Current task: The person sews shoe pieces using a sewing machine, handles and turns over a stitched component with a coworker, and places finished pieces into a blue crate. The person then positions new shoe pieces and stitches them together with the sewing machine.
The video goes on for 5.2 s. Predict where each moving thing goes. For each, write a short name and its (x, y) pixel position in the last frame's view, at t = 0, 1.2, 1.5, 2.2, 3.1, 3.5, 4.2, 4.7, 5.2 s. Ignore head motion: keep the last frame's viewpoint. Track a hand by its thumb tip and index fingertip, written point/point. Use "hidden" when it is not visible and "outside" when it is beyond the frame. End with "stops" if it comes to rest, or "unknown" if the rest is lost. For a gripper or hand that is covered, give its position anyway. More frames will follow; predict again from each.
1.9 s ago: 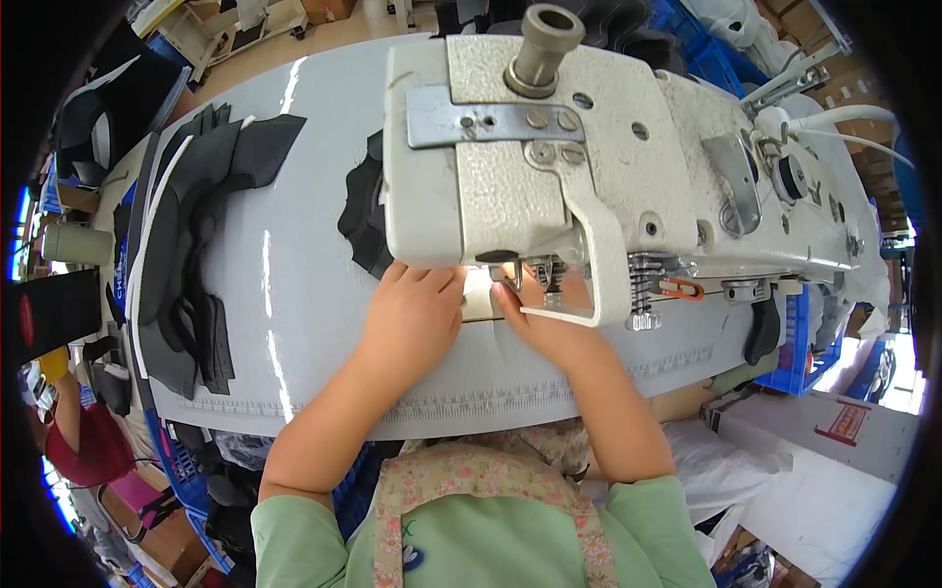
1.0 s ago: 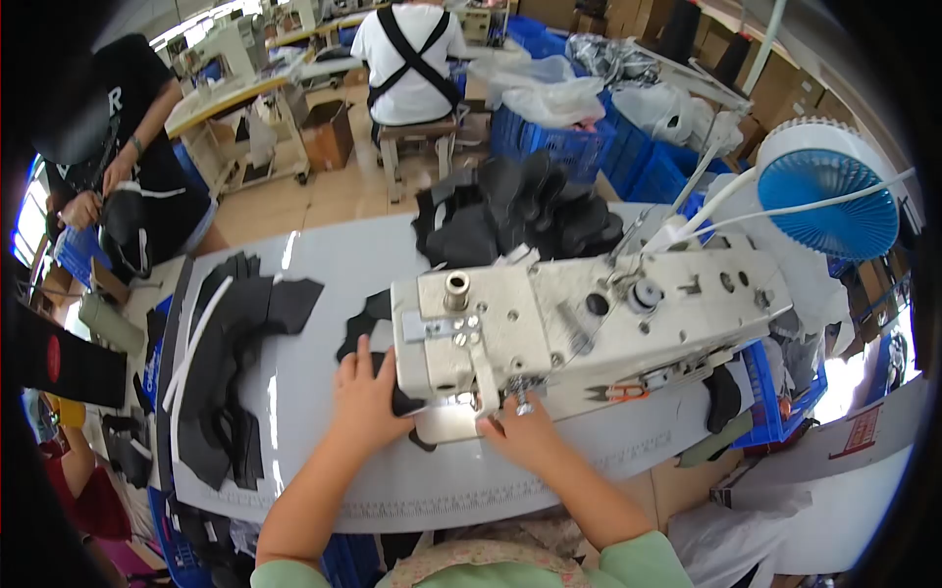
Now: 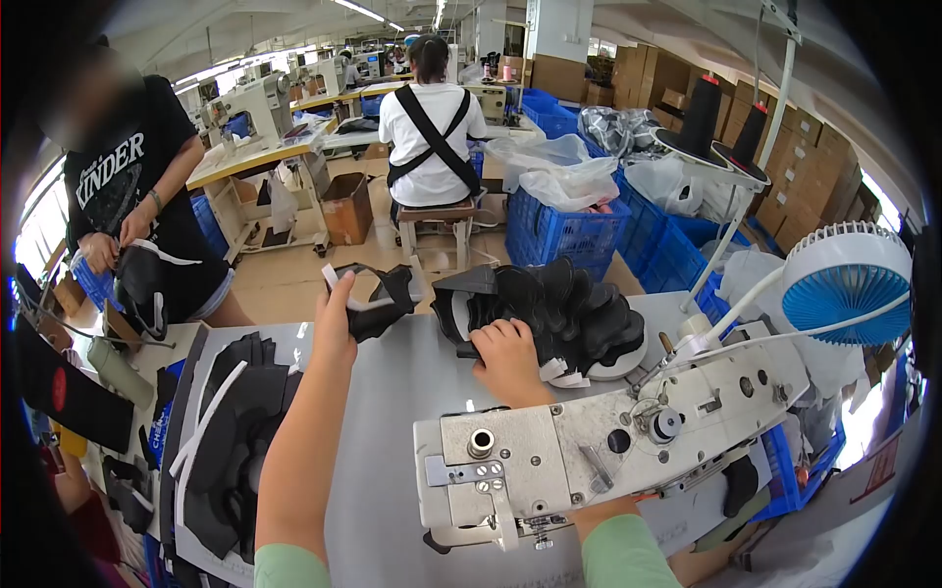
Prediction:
stitched black shoe upper: (377, 300) (462, 340) (480, 336) hidden hidden hidden hidden hidden hidden
stack of black shoe uppers: (545, 315) (554, 312) (553, 312) (536, 321) (538, 323) (531, 322) (535, 307) (511, 301) (442, 333)
left hand: (348, 275)/(350, 274) (454, 349)/(449, 329) (475, 340)/(470, 326) (463, 334)/(421, 309) (456, 336)/(444, 313) (455, 334)/(449, 315) (447, 301)/(464, 300) (455, 311)/(474, 314) (386, 336)/(417, 339)
right hand: (480, 361)/(475, 338) (498, 369)/(497, 343) (525, 370)/(525, 341) (603, 344)/(647, 348) (591, 332)/(633, 332) (607, 320)/(623, 318) (613, 315)/(611, 305) (554, 320)/(574, 294) (493, 356)/(499, 313)

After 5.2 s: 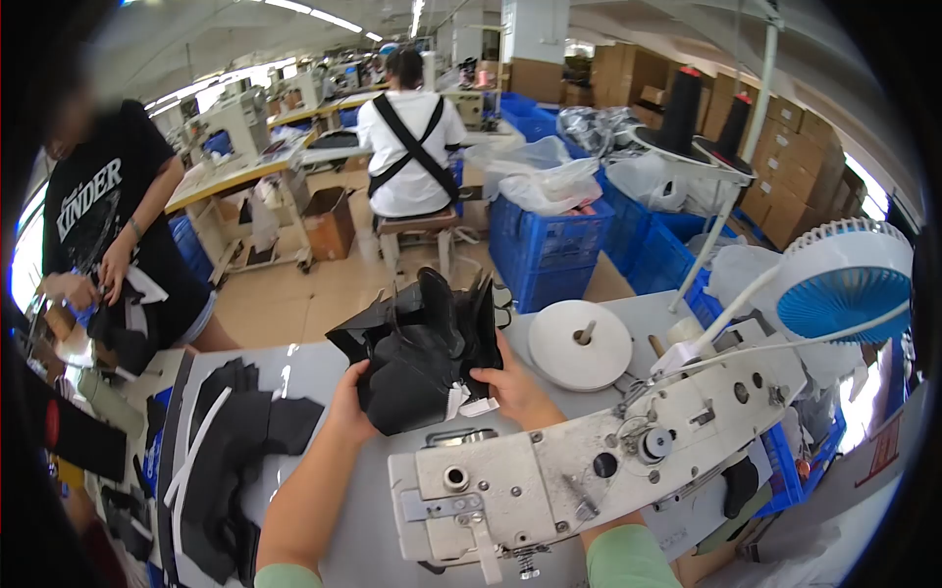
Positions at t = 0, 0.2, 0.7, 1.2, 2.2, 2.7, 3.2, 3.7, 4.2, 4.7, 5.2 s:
stack of black shoe uppers: (421, 353) (426, 358) (418, 369) (342, 366) hidden hidden hidden hidden hidden hidden hidden
long black shoe panel with white edge: (227, 456) (227, 456) (227, 456) (227, 456) (227, 456) (227, 456) (227, 456) (204, 462) (185, 397) (171, 474) (339, 551)
small curved black shoe piece: (740, 487) (740, 487) (740, 487) (740, 487) (740, 487) (740, 487) (740, 487) (740, 487) (742, 478) (744, 491) (511, 578)
left hand: (365, 359)/(396, 360) (367, 366)/(400, 370) (391, 390)/(404, 393) (318, 400)/(327, 395) unknown
right hand: (475, 374)/(479, 328) (481, 375)/(487, 345) (446, 399)/(455, 389) (478, 406)/(482, 400) (504, 424)/(505, 412) (547, 447)/(541, 440) (552, 520)/(548, 504) (555, 531)/(553, 515) (747, 483)/(757, 480) (751, 502)/(757, 505) (506, 560)/(511, 554)

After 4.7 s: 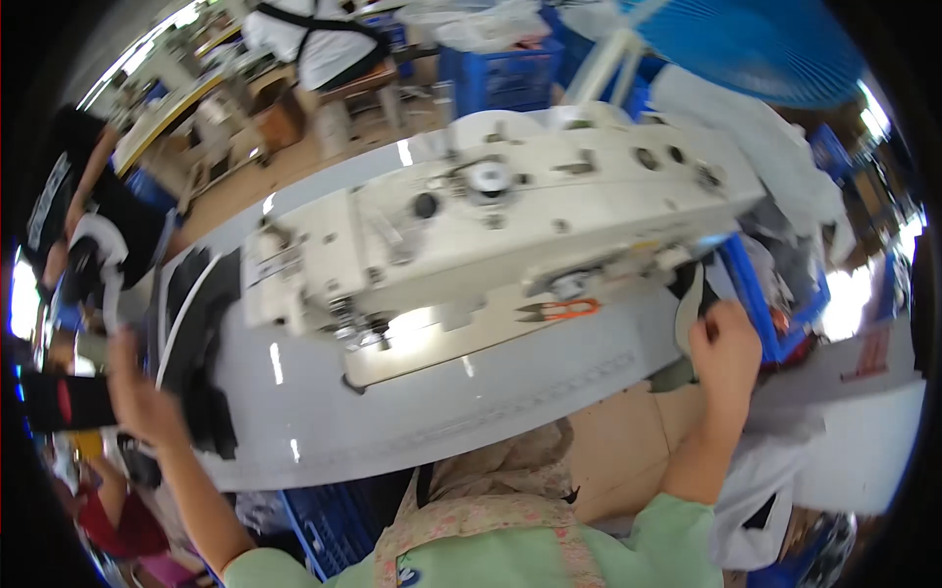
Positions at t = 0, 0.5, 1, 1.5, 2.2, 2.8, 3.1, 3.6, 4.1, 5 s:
long black shoe panel with white edge: (140, 360) (284, 394) (278, 376) (275, 367) (273, 371) (269, 360) (269, 360) (267, 357) (264, 358) (264, 346)
small curved black shoe piece: (692, 309) (427, 395) (408, 390) (400, 390) (396, 392) (393, 384) (394, 383) (390, 381) (388, 381) (381, 373)
left hand: (140, 365)/(123, 335) (359, 405)/(375, 383) (367, 376)/(376, 358) (358, 375)/(369, 353) (354, 377)/(367, 356) (355, 361)/(362, 346) (365, 358)/(358, 342) (362, 351)/(357, 348) (357, 351)/(356, 345) (357, 345)/(355, 329)
right hand: (700, 324)/(709, 330) (414, 371)/(418, 363) (412, 373)/(405, 355) (407, 378)/(402, 359) (404, 380)/(399, 362) (400, 374)/(401, 359) (402, 375)/(409, 364) (402, 373)/(406, 367) (401, 373)/(404, 363) (396, 362)/(402, 354)

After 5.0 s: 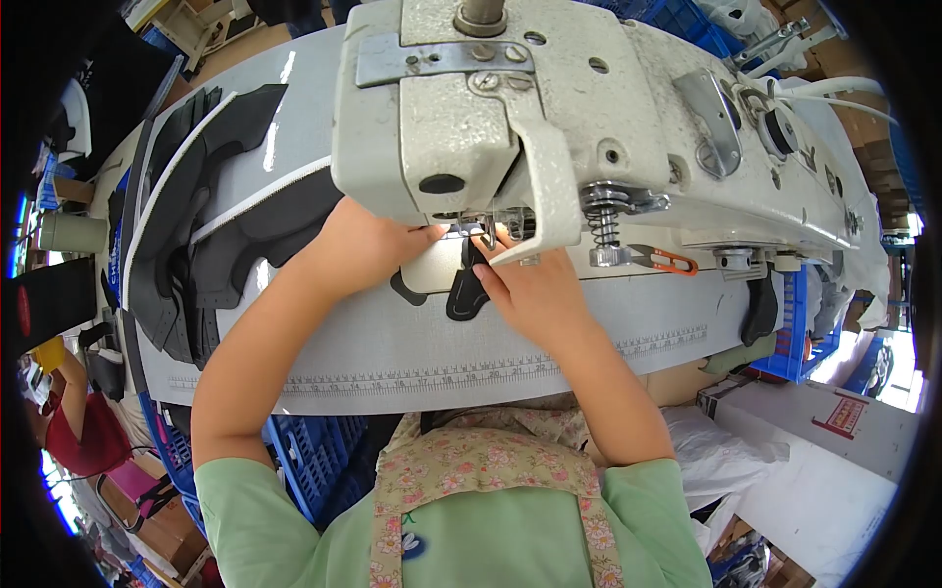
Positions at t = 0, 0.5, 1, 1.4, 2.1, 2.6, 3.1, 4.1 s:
long black shoe panel with white edge: (280, 218) (281, 202) (281, 200) (283, 194) (256, 202) (269, 178) (314, 249) (316, 230)
small curved black shoe piece: (468, 285) (465, 271) (466, 268) (466, 268) (461, 269) (471, 279) (509, 271) (476, 244)
left hand: (435, 238)/(433, 214) (423, 220)/(433, 189) (419, 210)/(432, 181) (424, 216)/(437, 191) (336, 237)/(359, 192) (166, 278)/(166, 233) (336, 352)/(341, 369) (429, 324)/(433, 262)
right hand: (483, 272)/(493, 263) (487, 265)/(500, 258) (488, 264)/(501, 263) (491, 274)/(504, 267) (491, 261)/(486, 239) (494, 273)/(496, 257) (347, 426)/(359, 376) (480, 293)/(474, 268)

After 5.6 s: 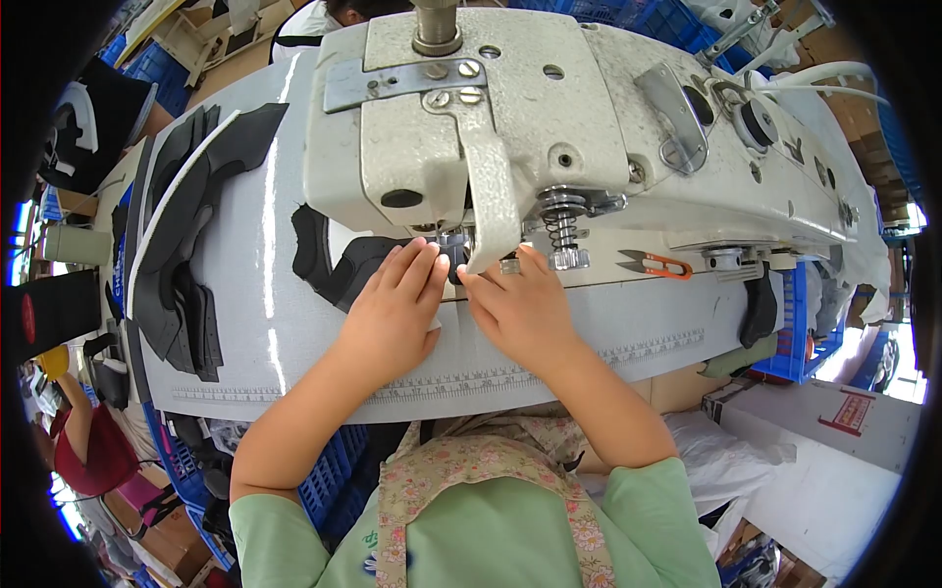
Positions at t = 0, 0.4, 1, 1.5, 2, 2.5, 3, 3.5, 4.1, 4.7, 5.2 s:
long black shoe panel with white edge: (327, 265) (322, 263) (323, 264) (320, 266) (320, 260) (319, 261) (325, 263) (319, 261) (316, 251) (314, 239) (309, 224)
left hand: (425, 322)/(442, 271) (431, 316)/(446, 255) (431, 307)/(441, 255) (435, 303)/(442, 255) (437, 304)/(436, 265) (437, 302)/(433, 268) (430, 307)/(439, 258) (431, 306)/(441, 258) (434, 298)/(439, 259) (418, 292)/(430, 250) (421, 281)/(433, 243)
right hand: (477, 299)/(470, 275) (476, 287)/(479, 277) (480, 279)/(484, 271) (479, 284)/(484, 274) (481, 290)/(488, 284) (480, 291)/(485, 281) (479, 287)/(485, 272) (478, 287)/(478, 270) (478, 290)/(487, 277) (484, 281)/(495, 273) (479, 280)/(495, 276)

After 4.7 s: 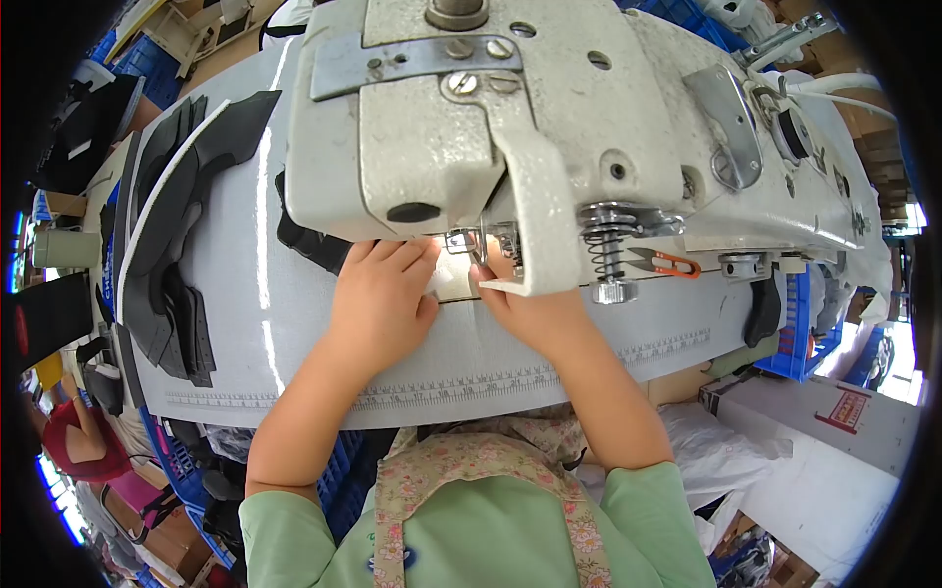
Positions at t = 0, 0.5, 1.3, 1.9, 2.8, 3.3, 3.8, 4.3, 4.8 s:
long black shoe panel with white edge: (306, 238) (301, 222) (301, 199) (299, 192) (312, 162) (273, 290) (160, 85) (622, 11) (612, 25)
small curved black shoe piece: hidden hidden hidden hidden hidden (367, 244) (557, 104) (690, 42) (686, 56)
left hand: (419, 293)/(432, 248) (422, 281)/(434, 241) (420, 284)/(430, 249) (418, 286)/(427, 249) (402, 225)/(388, 193) (296, 336)/(270, 314) (141, 50)/(134, 47) (628, 16)/(644, 5) (611, 41)/(629, 11)
right hand: (489, 281)/(501, 273) (484, 280)/(500, 275) (471, 271)/(483, 244) (474, 274)/(485, 249) (472, 274)/(488, 254) (462, 361)/(452, 330) (446, 360)/(434, 338) (443, 354)/(436, 331) (446, 362)/(436, 339)

